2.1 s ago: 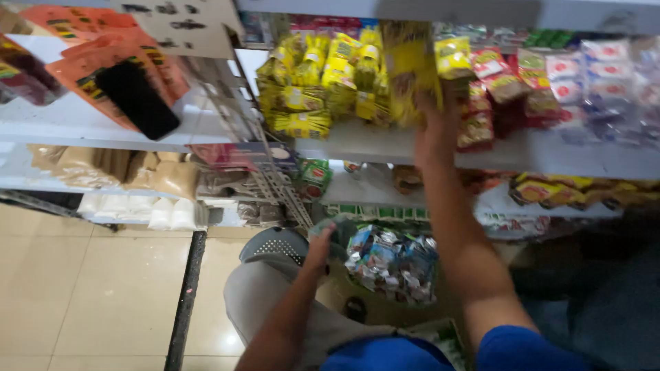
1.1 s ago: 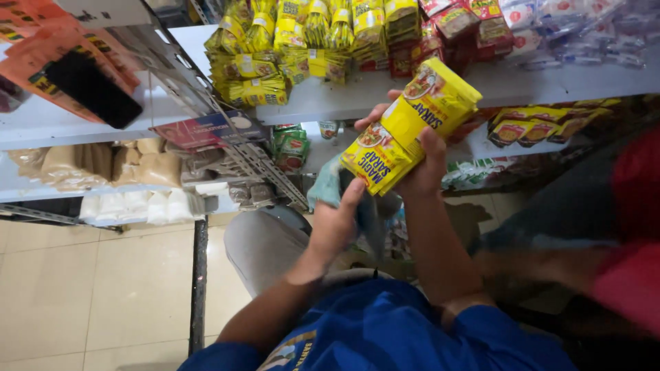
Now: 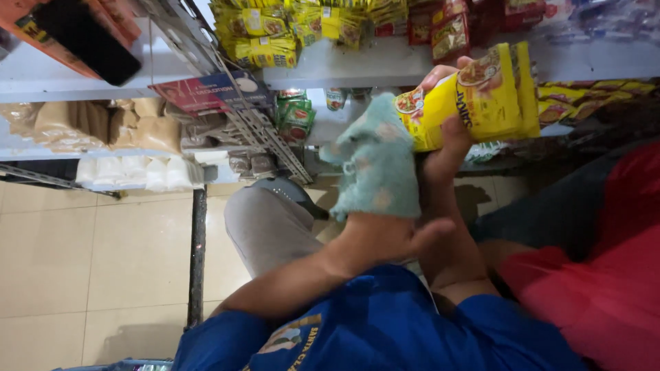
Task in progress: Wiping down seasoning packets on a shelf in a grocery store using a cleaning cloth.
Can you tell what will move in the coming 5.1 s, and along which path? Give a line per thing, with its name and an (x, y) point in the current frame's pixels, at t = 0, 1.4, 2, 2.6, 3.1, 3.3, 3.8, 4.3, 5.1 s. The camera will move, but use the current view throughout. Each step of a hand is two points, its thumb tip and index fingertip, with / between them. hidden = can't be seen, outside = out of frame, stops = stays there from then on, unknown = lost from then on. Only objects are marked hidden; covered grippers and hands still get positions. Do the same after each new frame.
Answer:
bundle of yellow Magic Sarap packets: (459, 105) (404, 129) (414, 103) (417, 93) (387, 114) (415, 95) (403, 104) (412, 93) (409, 91)
teal cleaning cloth: (375, 160) (327, 158) (345, 150) (349, 143) (324, 128) (354, 166) (326, 144) (342, 144) (342, 145)
left hand: (443, 225)/(421, 161) (393, 201)/(383, 157) (377, 207)/(377, 152) (382, 194)/(371, 157) (368, 152)/(377, 126) (406, 196)/(386, 140) (371, 151)/(383, 158) (349, 170)/(360, 168) (297, 137)/(353, 113)
right hand: (450, 120)/(460, 62) (395, 137)/(404, 79) (376, 125)/(379, 108) (381, 124)/(389, 101) (389, 131)/(413, 89) (422, 84)/(425, 75) (419, 106)/(423, 80) (410, 109)/(417, 75) (402, 118)/(406, 100)

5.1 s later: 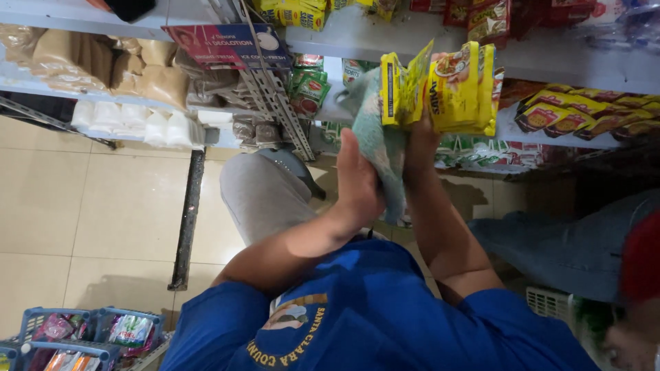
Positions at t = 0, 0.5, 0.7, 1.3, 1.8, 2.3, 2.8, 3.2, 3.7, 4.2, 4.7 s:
bundle of yellow Magic Sarap packets: (439, 90) (421, 95) (441, 68) (421, 87) (421, 86) (426, 74) (445, 60) (444, 63) (449, 67) (389, 83) (396, 90)
teal cleaning cloth: (375, 132) (357, 117) (369, 125) (337, 107) (323, 117) (329, 118) (354, 124) (348, 130) (360, 142) (345, 126) (347, 116)
left hand: (331, 115)/(392, 100) (338, 115)/(375, 114) (401, 166)/(397, 142) (415, 140)/(407, 104) (404, 141)/(407, 112) (398, 143)/(400, 114) (369, 148)/(379, 142) (341, 130)/(359, 109) (328, 116)/(351, 102) (302, 82)/(336, 62) (310, 74)/(339, 62)
right hand: (428, 116)/(435, 98) (391, 118)/(400, 97) (423, 96)/(420, 85) (426, 114)/(427, 66) (429, 96)/(421, 47) (446, 70)/(427, 41) (460, 59)/(461, 20) (469, 65)/(447, 34) (475, 71)/(473, 29) (379, 94)/(395, 62) (397, 85)/(417, 62)

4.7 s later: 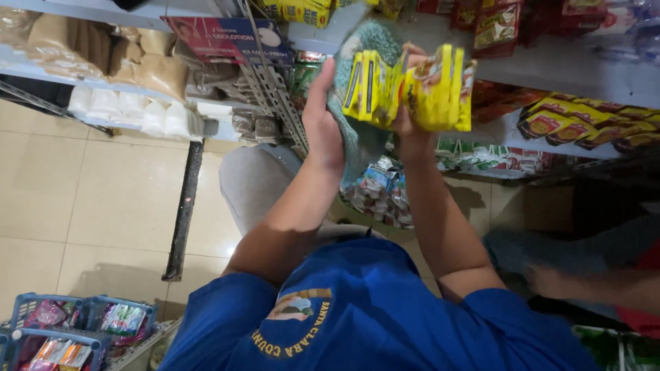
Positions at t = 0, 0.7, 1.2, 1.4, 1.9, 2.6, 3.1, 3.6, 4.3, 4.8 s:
bundle of yellow Magic Sarap packets: (408, 90) (438, 64) (442, 67) (443, 64) (437, 63) (430, 48) (426, 66) (417, 65) (407, 65) (429, 64)
teal cleaning cloth: (359, 113) (354, 94) (362, 106) (367, 115) (345, 110) (380, 128) (369, 124) (382, 119) (366, 134) (357, 132)
left hand: (325, 70)/(354, 58) (415, 117)/(419, 110) (400, 133)/(406, 113) (368, 120)/(380, 127) (349, 122)/(358, 121) (345, 93)/(366, 86) (350, 118)/(367, 111) (386, 129)/(385, 146) (325, 107)/(342, 103) (321, 115)/(329, 103)
right hand: (410, 84)/(432, 62) (449, 68)/(437, 39) (460, 69)/(461, 32) (466, 69)/(446, 37) (439, 71)/(444, 30) (428, 73)/(420, 60) (428, 89)/(426, 67) (439, 72)/(413, 40) (420, 73)/(404, 56) (434, 73)/(438, 56)

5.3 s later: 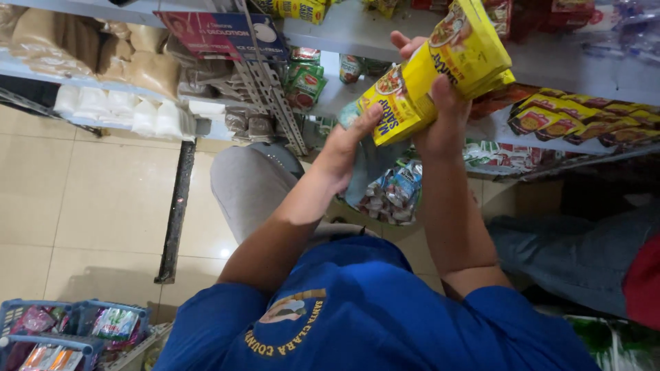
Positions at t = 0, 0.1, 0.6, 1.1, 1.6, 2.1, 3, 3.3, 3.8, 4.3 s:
bundle of yellow Magic Sarap packets: (431, 78) (432, 81) (443, 71) (429, 86) (416, 68) (439, 85) (422, 68) (444, 71) (401, 172) (413, 150)
teal cleaning cloth: (366, 153) (367, 155) (364, 134) (373, 164) (332, 50) (350, 97) (364, 124) (355, 130) (349, 103) (350, 111)
left hand: (377, 114)/(392, 109) (379, 116)/(394, 111) (384, 116)/(405, 108) (370, 105)/(391, 105) (415, 132)/(393, 66) (362, 101)/(361, 86) (387, 112)/(393, 93) (345, 120)/(353, 100) (341, 144)/(339, 126) (356, 159)/(348, 137)
right hand: (437, 80)/(438, 34) (438, 83)/(435, 39) (415, 89)/(425, 30) (469, 83)/(450, 48) (412, 87)/(443, 9) (490, 56)/(453, 12) (413, 85)/(392, 46) (425, 92)/(399, 60) (387, 147)/(379, 131) (402, 162)/(382, 142)

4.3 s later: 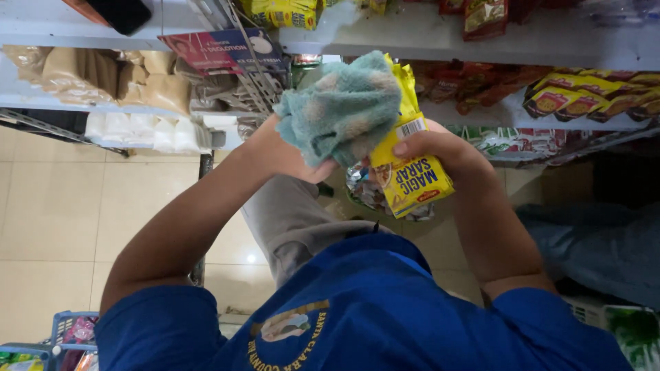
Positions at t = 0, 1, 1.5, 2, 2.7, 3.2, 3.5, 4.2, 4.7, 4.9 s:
bundle of yellow Magic Sarap packets: (408, 144) (405, 128) (380, 104) (374, 102) (425, 100) (400, 125) (423, 110) (404, 103) (384, 110) (390, 104)
teal cleaning cloth: (340, 109) (315, 119) (344, 128) (324, 188) (348, 123) (348, 95) (355, 121) (364, 125) (340, 105) (353, 118)
left hand: (349, 158)/(342, 136) (325, 179)/(328, 172) (359, 176)/(345, 180) (362, 153)/(352, 151) (357, 159)/(362, 146) (347, 151)/(360, 84) (365, 176)/(377, 139) (383, 182)/(374, 159) (369, 148)/(356, 152) (375, 163)/(367, 174)
right hand: (397, 157)/(377, 138) (390, 157)/(397, 98) (376, 146)/(402, 74) (379, 145)/(393, 66) (393, 128)/(416, 76) (396, 162)/(394, 94) (406, 147)/(412, 84) (392, 140)/(403, 88) (376, 152)/(386, 91) (377, 137)/(403, 88)

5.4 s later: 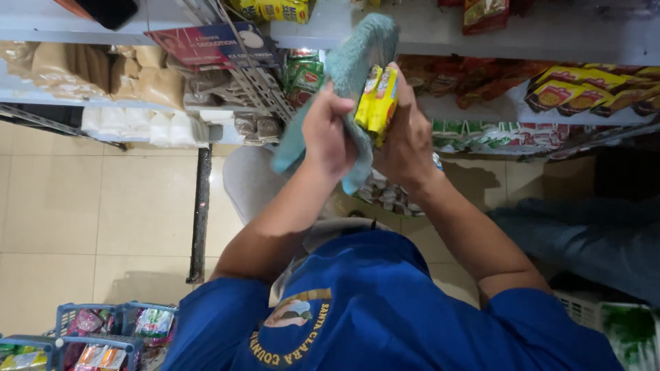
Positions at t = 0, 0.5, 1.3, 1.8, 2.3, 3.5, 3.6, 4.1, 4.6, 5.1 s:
bundle of yellow Magic Sarap packets: (377, 101) (405, 82) (390, 103) (382, 99) (391, 89) (382, 87) (376, 92) (373, 86) (362, 81) (371, 77)
teal cleaning cloth: (353, 82) (359, 106) (344, 105) (343, 74) (348, 81) (264, 141) (289, 130) (335, 87) (328, 50) (323, 101)
left hand: (349, 107)/(360, 70) (369, 149)/(380, 118) (387, 152)/(377, 124) (423, 148)/(374, 105) (413, 152)/(386, 103) (329, 202)/(315, 172) (335, 185)/(294, 139) (364, 151)/(359, 75) (334, 90)/(350, 36) (365, 152)/(359, 125)
right hand: (359, 118)/(401, 73) (370, 116)/(417, 54) (360, 138)/(390, 57) (365, 128)/(382, 52) (377, 119)/(395, 43) (384, 97)/(407, 40) (379, 96)/(398, 46) (371, 81)/(379, 31) (371, 75)/(356, 28) (389, 86)/(387, 9)

